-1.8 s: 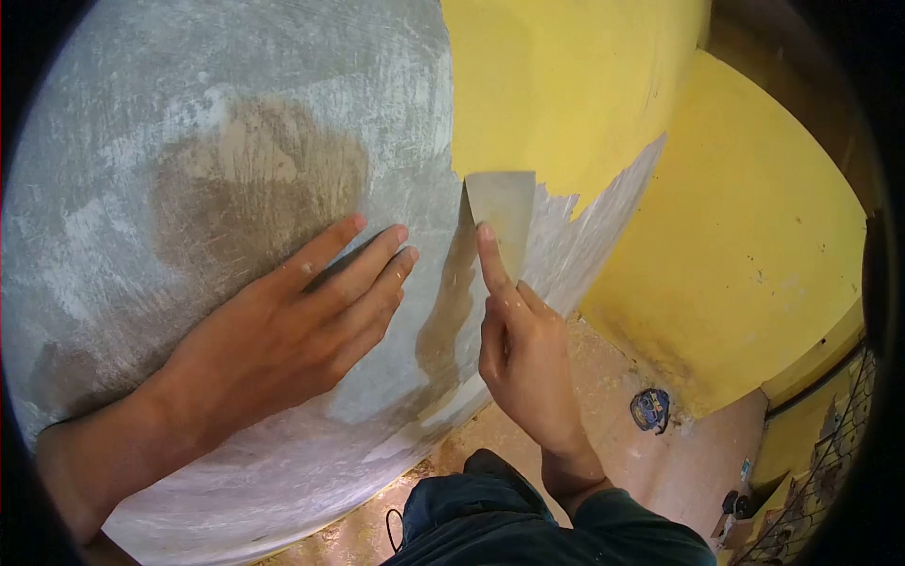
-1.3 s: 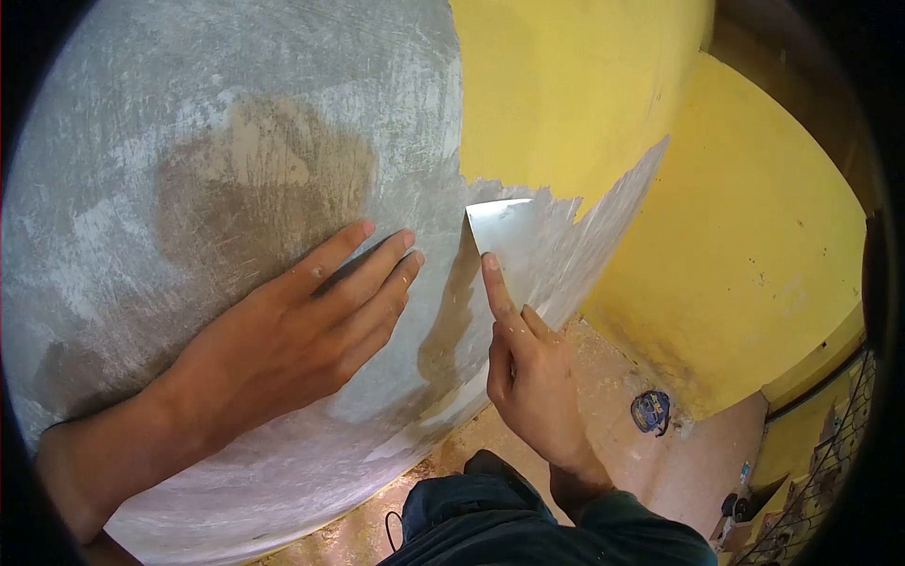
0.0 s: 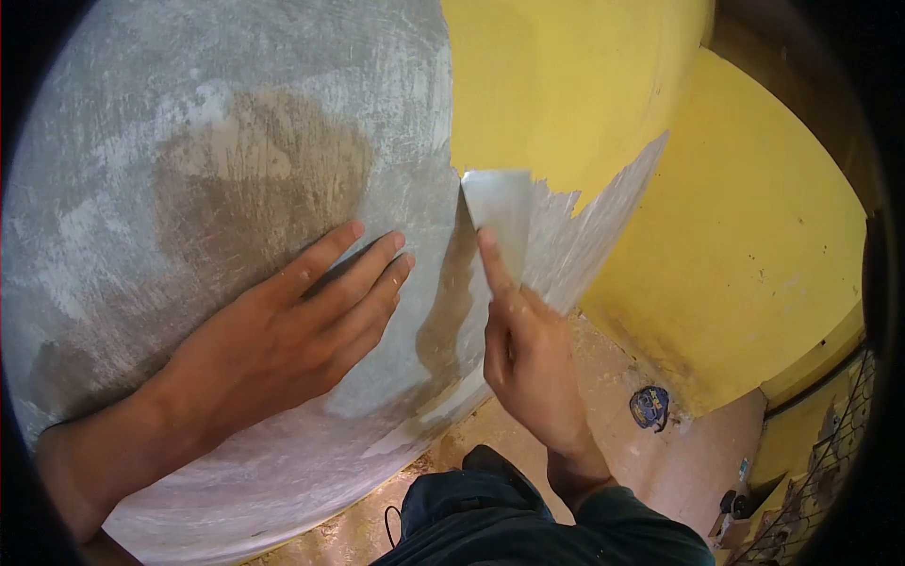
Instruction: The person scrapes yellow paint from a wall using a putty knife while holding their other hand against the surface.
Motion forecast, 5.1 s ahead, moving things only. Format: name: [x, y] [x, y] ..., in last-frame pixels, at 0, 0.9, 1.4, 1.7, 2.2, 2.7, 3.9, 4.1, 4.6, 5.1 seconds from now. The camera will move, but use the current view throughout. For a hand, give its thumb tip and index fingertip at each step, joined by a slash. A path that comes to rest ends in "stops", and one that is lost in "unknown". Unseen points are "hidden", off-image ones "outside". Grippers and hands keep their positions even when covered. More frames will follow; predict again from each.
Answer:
metal putty knife: [501, 226] [499, 225] [503, 202] [503, 203] [489, 252] [448, 245] [454, 235] [451, 234] [440, 247] [435, 238]
left hand: [336, 345]/[373, 299] [330, 346]/[369, 301] [341, 339]/[372, 299] [341, 341]/[370, 303] [326, 355]/[374, 306] [334, 364]/[379, 313] [331, 363]/[375, 318] stops
right hand: [491, 317]/[484, 225] [504, 311]/[481, 223] [505, 311]/[486, 217] [501, 314]/[487, 216] [483, 325]/[481, 264] [465, 338]/[448, 260] [477, 328]/[453, 251] [475, 325]/[440, 255] [468, 335]/[437, 259] [463, 337]/[432, 259]

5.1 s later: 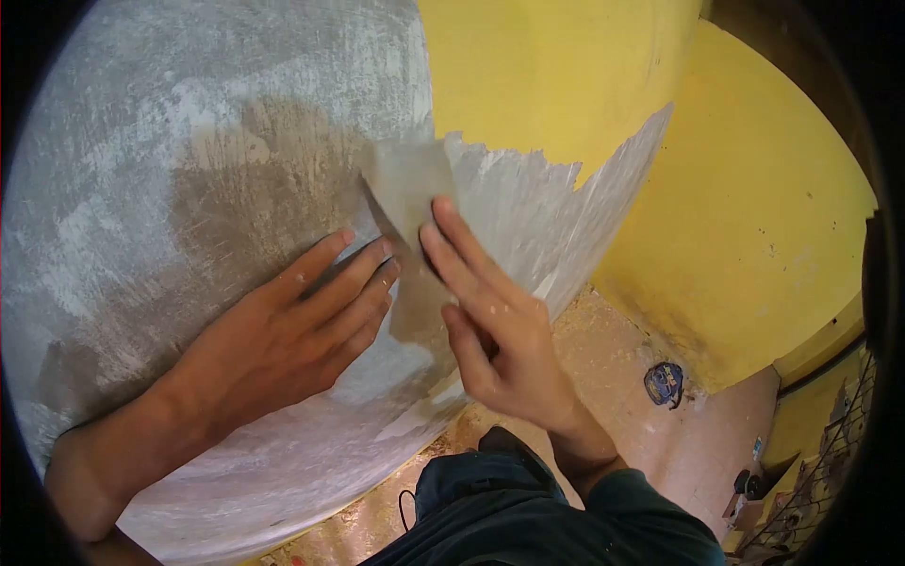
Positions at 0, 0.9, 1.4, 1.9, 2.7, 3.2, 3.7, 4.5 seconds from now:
metal putty knife: [424, 212] [423, 221] [420, 219] [418, 226] [496, 178] [499, 190] [499, 189] [503, 199]
right hand: [460, 312]/[421, 232] [464, 314]/[424, 234] [462, 317]/[422, 234] [465, 326]/[416, 244] [505, 292]/[479, 193] [516, 291]/[483, 203] [521, 285]/[484, 201] [513, 292]/[491, 204]

